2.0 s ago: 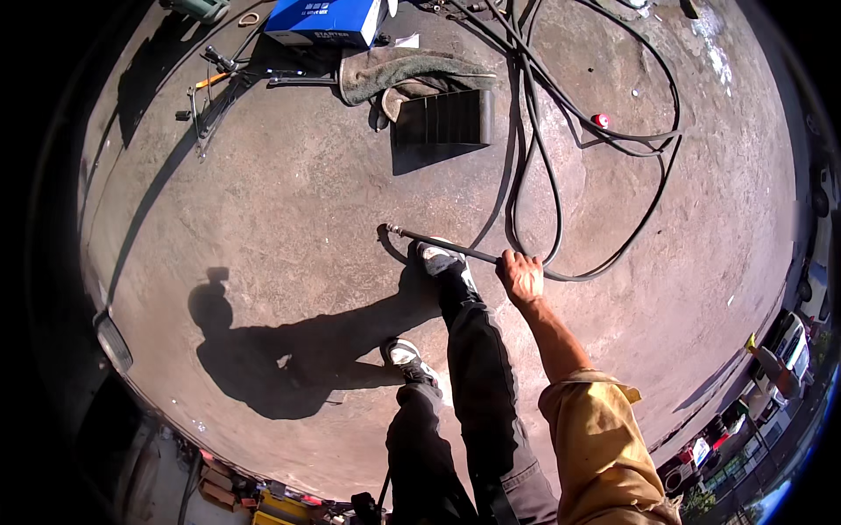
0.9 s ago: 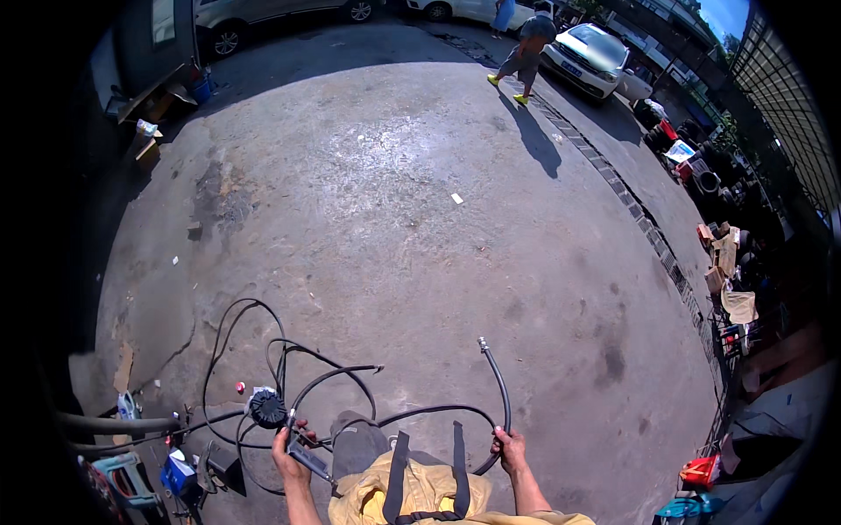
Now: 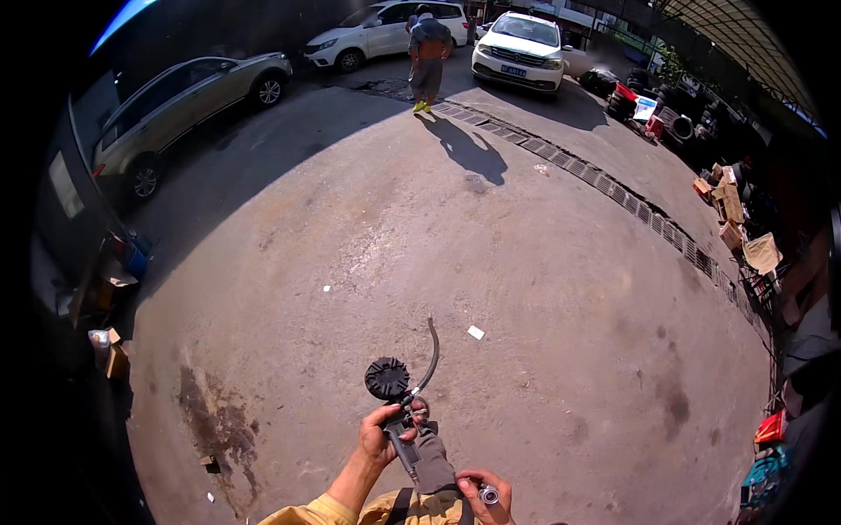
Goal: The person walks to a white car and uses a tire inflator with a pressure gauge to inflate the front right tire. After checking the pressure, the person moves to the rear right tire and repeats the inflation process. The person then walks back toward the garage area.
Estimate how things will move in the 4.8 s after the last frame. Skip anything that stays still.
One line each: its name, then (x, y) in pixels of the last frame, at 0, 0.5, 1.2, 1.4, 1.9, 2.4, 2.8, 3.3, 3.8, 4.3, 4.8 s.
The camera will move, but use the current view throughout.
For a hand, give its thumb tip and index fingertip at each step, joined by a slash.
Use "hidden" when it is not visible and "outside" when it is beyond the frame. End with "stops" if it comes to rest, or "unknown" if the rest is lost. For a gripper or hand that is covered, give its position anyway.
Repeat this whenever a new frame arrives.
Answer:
black air hose: (489, 497) (381, 225) (412, 94) (423, 79) (444, 63) (454, 52) (455, 45) (458, 44) (466, 35) (463, 42) (460, 48)
tire inflator with pressure gauge: (398, 404) (328, 188) (398, 75) (406, 66) (431, 53) (438, 47) (441, 43) (449, 40) (455, 35) (458, 45) (452, 49)
left hand: (392, 406)/(411, 399) (323, 188)/(332, 183) (397, 74)/(402, 75) (405, 65)/(408, 65) (427, 50)/(433, 55) (435, 42)/(435, 46) (438, 43)/(439, 44) (449, 38)/(449, 40) (454, 32)/(454, 35) (452, 46)/(451, 47) (459, 55)/(459, 56)
right hand: (461, 472)/(464, 464) (375, 219)/(373, 215) (409, 91)/(411, 95) (419, 76)/(420, 80) (440, 62)/(441, 65) (451, 51)/(451, 53) (453, 44)/(452, 46) (456, 43)/(456, 45) (462, 38)/(462, 37) (456, 45)/(456, 47) (451, 49)/(453, 51)

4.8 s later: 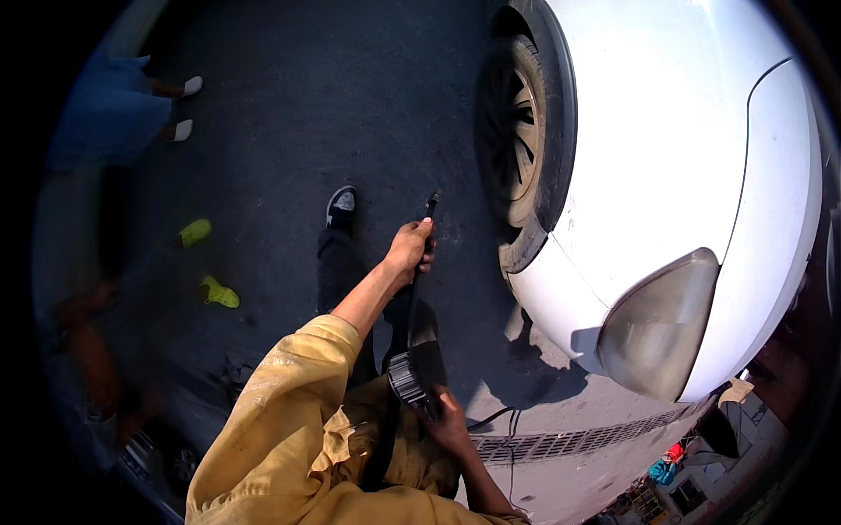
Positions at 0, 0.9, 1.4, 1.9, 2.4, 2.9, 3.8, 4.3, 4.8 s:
black air hose: (497, 416) (457, 285) (460, 282) (462, 279) (463, 269) (465, 260) (467, 252) hidden hidden
tire inflator with pressure gauge: (415, 391) (428, 218) (440, 208) (446, 210) (450, 203) (447, 205) (466, 192) (462, 195) (459, 193)
left hand: (430, 218)/(433, 230) (485, 121)/(480, 127) (471, 112)/(468, 117) (479, 115)/(473, 120) (476, 110)/(470, 113) stops
right hand: (418, 405)/(429, 386) (416, 219)/(415, 223) (420, 208)/(422, 214) (429, 208)/(434, 215) (431, 205)/(432, 212) (428, 206)/(429, 214) (449, 192)/(441, 211) (441, 196)/(438, 212) (441, 194)/(437, 211)

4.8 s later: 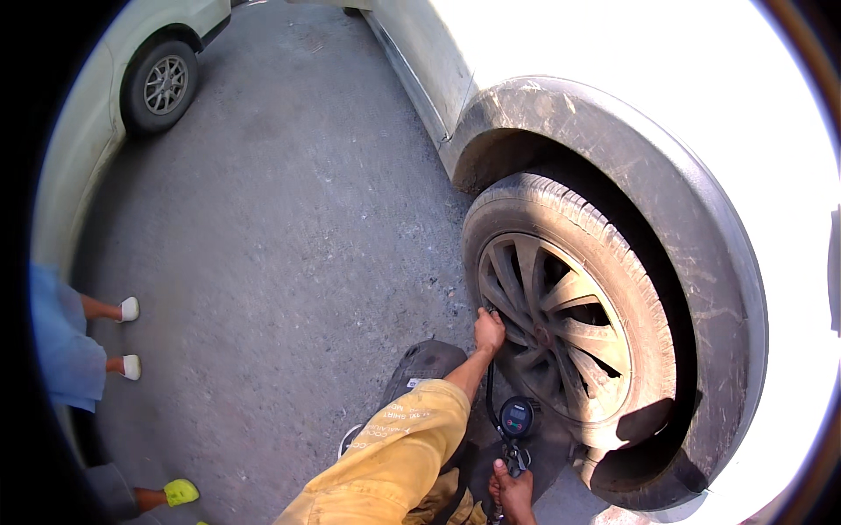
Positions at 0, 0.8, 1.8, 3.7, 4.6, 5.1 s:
black air hose: hidden (493, 517) (484, 495) outside outside outside
tire inflator with pressure gauge: (514, 438) (514, 433) (532, 418) (543, 400) stops
left hand: (494, 310)/(486, 314) (489, 315)/(476, 319) (500, 491)/(494, 492) (469, 445)/(458, 465) stops
right hand: (497, 460)/(498, 480) (499, 453)/(500, 474) (520, 441)/(507, 451) (527, 407)/(505, 415) (540, 414)/(513, 402) (542, 425)/(503, 404)

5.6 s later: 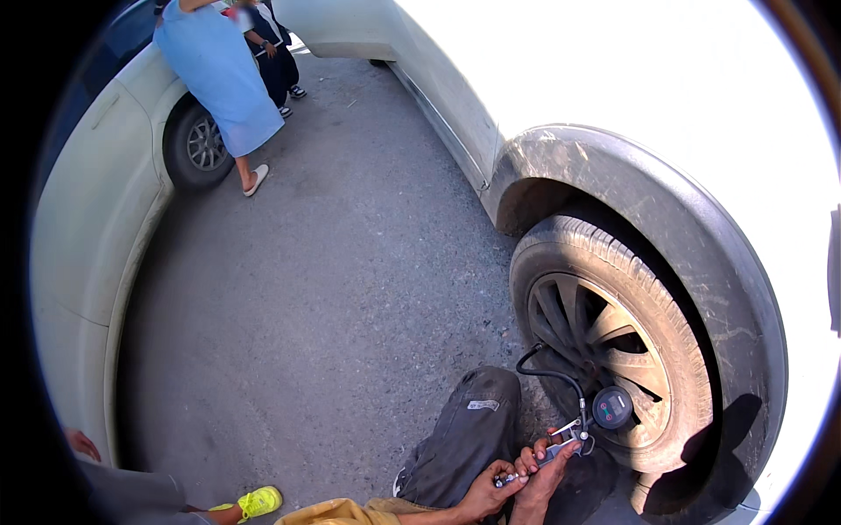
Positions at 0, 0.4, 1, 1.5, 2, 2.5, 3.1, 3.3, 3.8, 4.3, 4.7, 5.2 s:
black air hose: (499, 483) (529, 511) outside outside outside outside outside outside outside outside outside outside
tire inflator with pressure gauge: (589, 427) (592, 426) (594, 428) (582, 431) (539, 387) (543, 380) (553, 369) (554, 373) (573, 361) (554, 411) (572, 418) (576, 421)
left hand: (524, 477)/(518, 476) (509, 463)/(516, 471) (507, 360)/(510, 359) (541, 347)/(531, 352) (529, 334)/(517, 335) (536, 328)/(524, 330) (540, 331)/(530, 326) (548, 337)/(537, 331) (553, 336)/(540, 331) (546, 347)/(537, 342) (544, 339)/(536, 334) (546, 340)/(539, 335)
right hand: (582, 445)/(551, 432) (595, 443)/(550, 453) (576, 436)/(555, 444) (568, 430)/(549, 439) (550, 422)/(525, 435) (551, 414)/(527, 423) (558, 418)/(533, 434) (560, 418)/(534, 436) (556, 412)/(529, 433) (566, 432)/(540, 446) (565, 426)/(542, 440) (568, 426)/(547, 436)

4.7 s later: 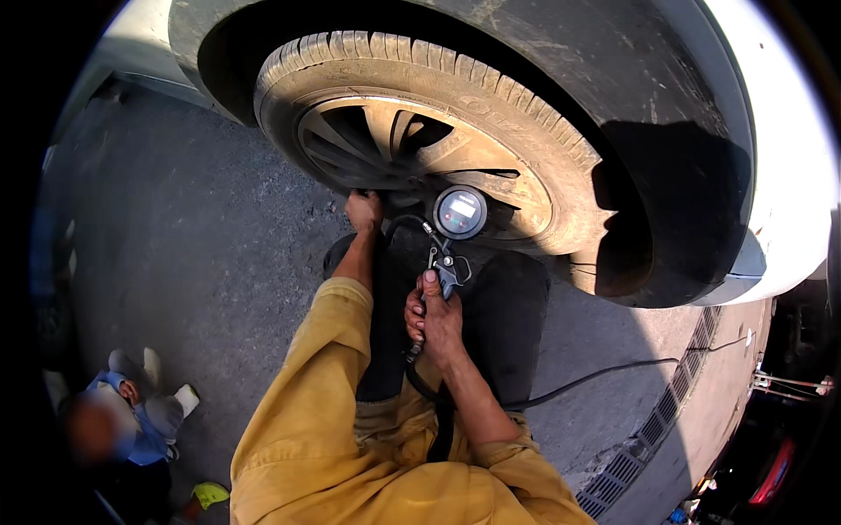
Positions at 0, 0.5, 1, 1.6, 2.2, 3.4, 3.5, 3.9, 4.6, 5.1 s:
black air hose: (572, 385) (567, 383) (567, 384) (560, 376) (563, 372) (565, 373) (565, 375) (569, 385) (580, 401) (448, 400)
tire inflator with pressure gauge: (448, 245) (455, 245) (464, 245) (463, 248) (462, 250) (461, 250) (461, 250) (461, 246) (470, 239) (460, 246)
left hand: (371, 187)/(362, 188) (373, 187)/(365, 186) (377, 187)/(370, 189) (374, 188)/(367, 189) (374, 190)/(367, 192) (374, 187)/(367, 193) (375, 187)/(369, 192) (377, 188)/(369, 192) (391, 183)/(387, 192) (421, 337)/(429, 333)
right hand: (432, 268)/(423, 296) (436, 266)/(425, 288) (442, 267)/(429, 287) (440, 269)/(429, 291) (438, 270)/(427, 290) (440, 269)/(428, 290) (440, 269)/(429, 289) (437, 268)/(429, 287) (449, 265)/(441, 286) (441, 266)/(432, 284)

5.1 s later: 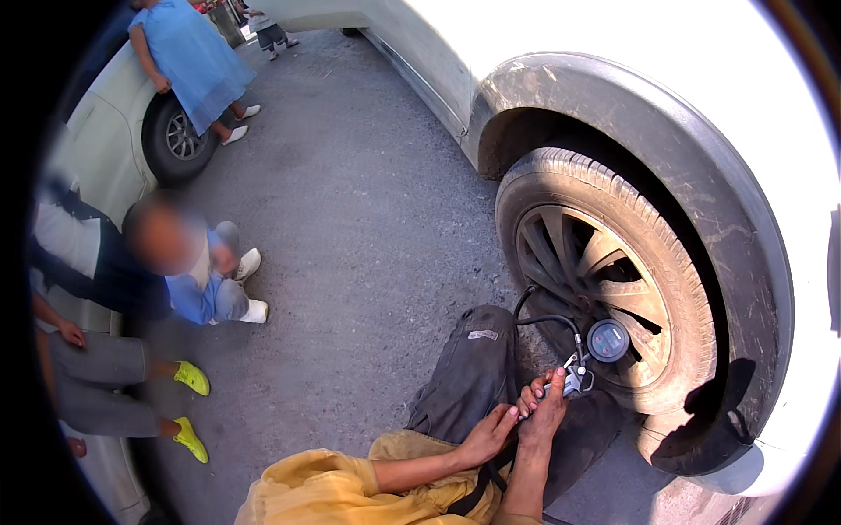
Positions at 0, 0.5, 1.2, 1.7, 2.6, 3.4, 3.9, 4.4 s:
black air hose: (497, 470) (494, 452) (598, 504) (606, 505) (611, 506) (608, 484) (600, 488) (601, 489)
left hand: (514, 411)/(517, 414) (506, 406)/(504, 422) (499, 401)/(495, 425) (508, 405)/(514, 420) (516, 404)/(516, 423) stops
right hand: (566, 368)/(551, 378) (565, 364)/(549, 368) (566, 365)/(542, 362) (575, 360)/(558, 360) stops

